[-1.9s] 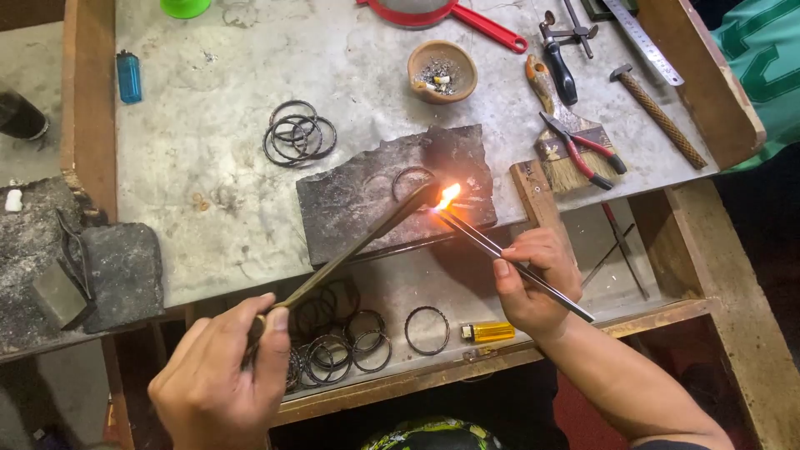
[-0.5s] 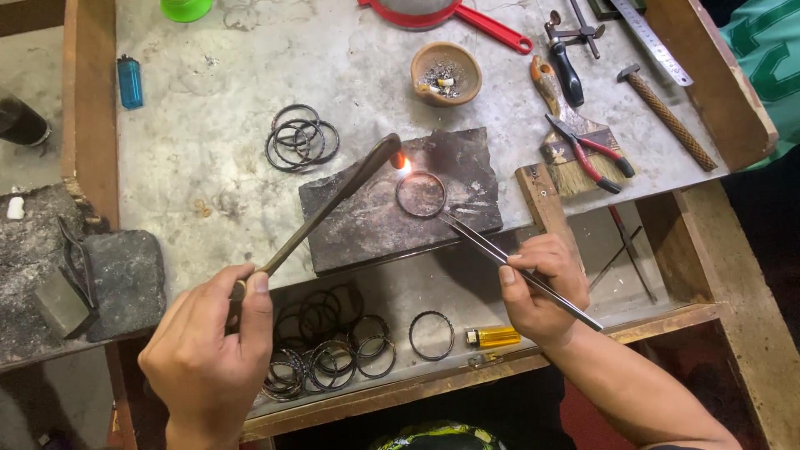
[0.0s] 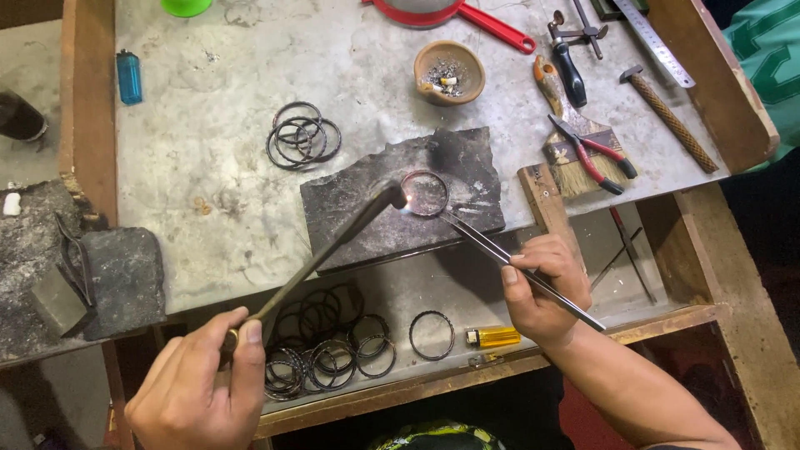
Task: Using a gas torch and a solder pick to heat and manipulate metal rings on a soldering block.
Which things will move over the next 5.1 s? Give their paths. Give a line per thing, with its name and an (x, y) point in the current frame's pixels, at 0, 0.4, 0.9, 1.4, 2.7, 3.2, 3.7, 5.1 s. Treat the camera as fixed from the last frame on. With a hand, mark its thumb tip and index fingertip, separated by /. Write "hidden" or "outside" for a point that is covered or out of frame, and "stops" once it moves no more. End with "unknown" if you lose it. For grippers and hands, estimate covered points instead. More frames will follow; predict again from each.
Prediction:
gas torch: (320, 259) (360, 247) (352, 217) (315, 225) (329, 274) (303, 253) (327, 219) (283, 244)
left hand: (247, 318)/(242, 314) (294, 298)/(289, 290) (292, 266)/(286, 263) (255, 284)/(249, 277) (268, 336)/(259, 323) (247, 309)/(238, 302) (270, 269)/(268, 265) (219, 322)/(215, 305)

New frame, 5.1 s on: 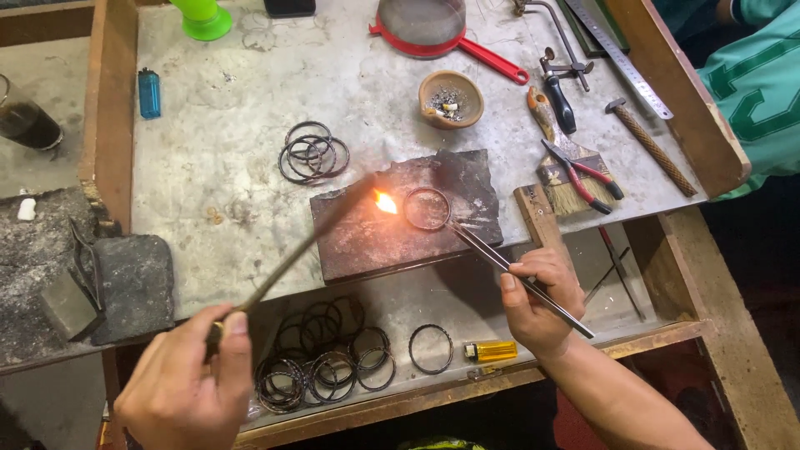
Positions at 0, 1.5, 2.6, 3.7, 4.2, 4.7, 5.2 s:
gas torch: (298, 252) (183, 205) (190, 207) (251, 255) (241, 243) (272, 270) (267, 271)
metal tweezers: (520, 279) (461, 350) (430, 355) (575, 211) (534, 228) (532, 207) (483, 194)
dark metal ring: (370, 347) (370, 347) (370, 347) (451, 198) (447, 195) (375, 231) (375, 231)
thick dark metal ring: (370, 347) (370, 347) (370, 347) (452, 195) stops
left hand: (236, 324)/(230, 310) (148, 310)/(160, 296) (150, 310)/(160, 294) (187, 320)/(191, 315) (178, 331)/(179, 315) (195, 337)/(192, 328) (190, 343)/(190, 330)
right hand: (509, 273)/(514, 272) (447, 357)/(439, 344) (395, 357)/(398, 341) (546, 204)/(546, 193) (509, 228)/(508, 217) (482, 211)/(481, 207) (447, 198)/(451, 190)

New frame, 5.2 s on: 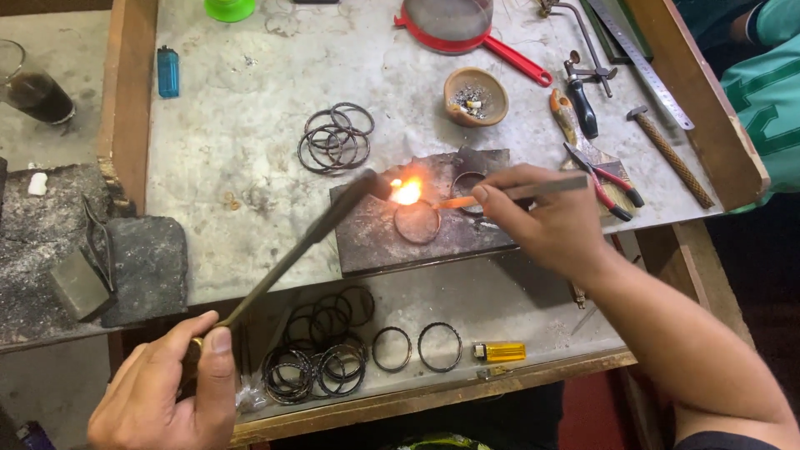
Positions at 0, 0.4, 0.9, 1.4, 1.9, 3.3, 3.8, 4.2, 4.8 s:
gas torch: (291, 259) (283, 257) (297, 258) (334, 267) (326, 266) (349, 223) (327, 214) (308, 235) (359, 243)
metal tweezers: (515, 193) (551, 218) (542, 225) (524, 232) (504, 303) (485, 301) (485, 299) (486, 297) (489, 304)
left hand: (214, 327)/(213, 314) (211, 328)/(204, 314) (222, 329)/(220, 316) (259, 331)/(250, 319) (253, 333)/(247, 316) (281, 273)/(278, 267) (261, 273)/(252, 264) (240, 297)/(231, 287) (290, 292)/(282, 286)
right hand: (478, 194)/(481, 187) (521, 216)/(521, 204) (511, 225)/(510, 212) (497, 223)/(497, 213) (480, 298)/(486, 291) (461, 293)/(473, 290) (461, 292)/(473, 288) (464, 290)/(475, 285) (465, 296)/(475, 292)

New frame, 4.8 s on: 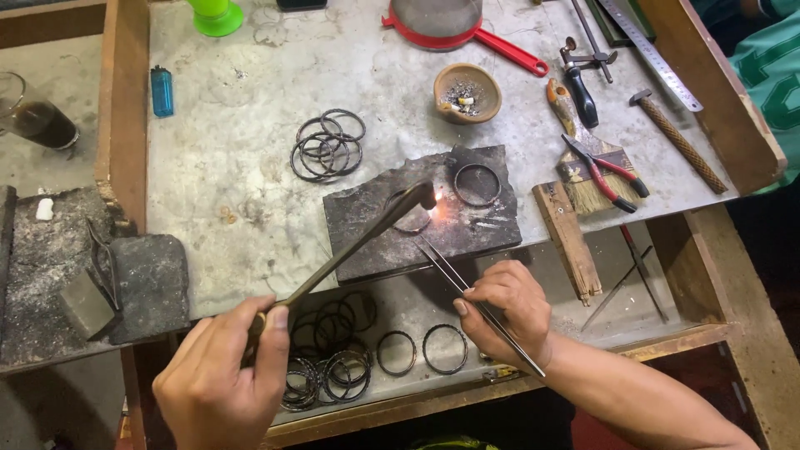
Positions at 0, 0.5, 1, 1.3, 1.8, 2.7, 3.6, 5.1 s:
gas torch: (345, 254) (312, 226) (298, 254) (321, 273) (275, 274) (316, 279) (297, 270) (344, 245)
metal tweezers: (482, 309) (483, 304) (483, 297) (486, 294) (485, 296) (480, 296) (483, 295) (497, 290)
left hand: (277, 307)/(270, 302) (249, 289)/(245, 282) (230, 324)/(225, 316) (246, 339)/(245, 328) (210, 344)/(210, 331) (244, 344)/(239, 334) (224, 346)/(221, 331) (279, 300)/(275, 291)
right hand: (458, 301)/(468, 297) (459, 297)/(470, 293) (462, 287)/(471, 291) (467, 286)/(476, 288) (464, 287)/(473, 289) (453, 288)/(464, 288) (460, 286)/(470, 287) (479, 284)/(487, 282)

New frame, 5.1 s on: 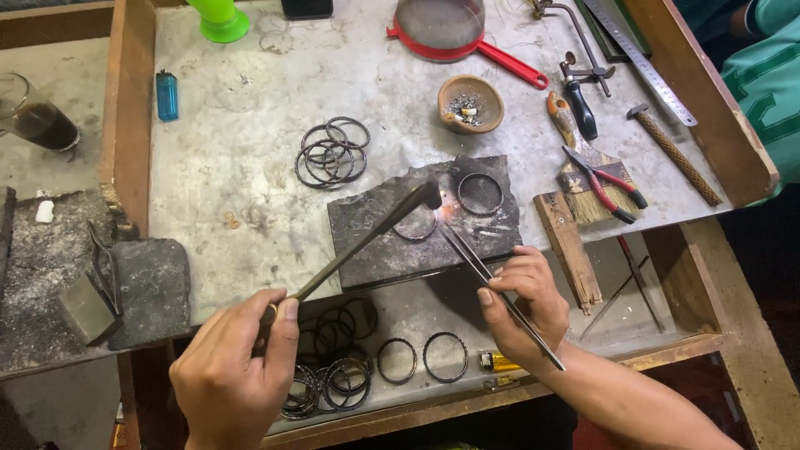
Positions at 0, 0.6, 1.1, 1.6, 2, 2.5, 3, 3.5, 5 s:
gas torch: (352, 250) (327, 281) (324, 278) (351, 273) (307, 282) (337, 242) (228, 261) (212, 266) (338, 274)
metal tweezers: (502, 297) (505, 294) (493, 302) (501, 305) (505, 303) (492, 307) (485, 293) (504, 247) (520, 300)
dark metal ring: (414, 219) (414, 219) (414, 219) (414, 219) (414, 219) (414, 219) (414, 219) (399, 217) (436, 220)
left hand: (288, 304)/(283, 295) (255, 346)/(251, 333) (252, 343)/(248, 330) (286, 328)/(276, 318) (237, 350)/(233, 334) (278, 303)/(269, 288) (174, 349)/(175, 331) (161, 355)/(164, 347) (265, 340)/(260, 327)
right hand: (485, 291)/(493, 289) (489, 286)/(496, 283) (468, 292)/(479, 293) (482, 295)/(488, 296) (484, 294)/(492, 294) (468, 301)/(481, 294) (451, 286)/(461, 273) (475, 244)/(471, 241) (500, 293)/(504, 286)

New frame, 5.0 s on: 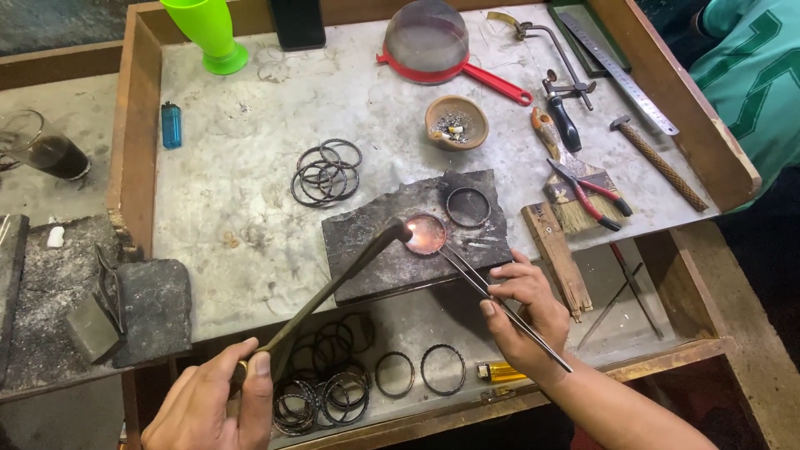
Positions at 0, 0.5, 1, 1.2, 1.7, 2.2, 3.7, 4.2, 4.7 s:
gas torch: (329, 289) (339, 259) (353, 250) (352, 249) (356, 248) (350, 247) (370, 265) (337, 250) (359, 282)
metal tweezers: (506, 309) (502, 310) (502, 311) (497, 314) (484, 316) (501, 312) (493, 315) stops
left hand: (259, 355)/(254, 342) (281, 307)/(276, 306) (299, 294)/(292, 297) (298, 290)/(291, 291) (304, 290)/(295, 288) (292, 297)/(287, 293) (297, 320)/(293, 316) (275, 306)/(270, 302) (293, 335)/(287, 325)
right hand: (486, 302)/(490, 296) (484, 301)/(489, 296) (482, 303)/(487, 299) (476, 306)/(481, 302) (463, 310)/(466, 305) (484, 306)/(488, 299) (473, 308)/(482, 302) stops

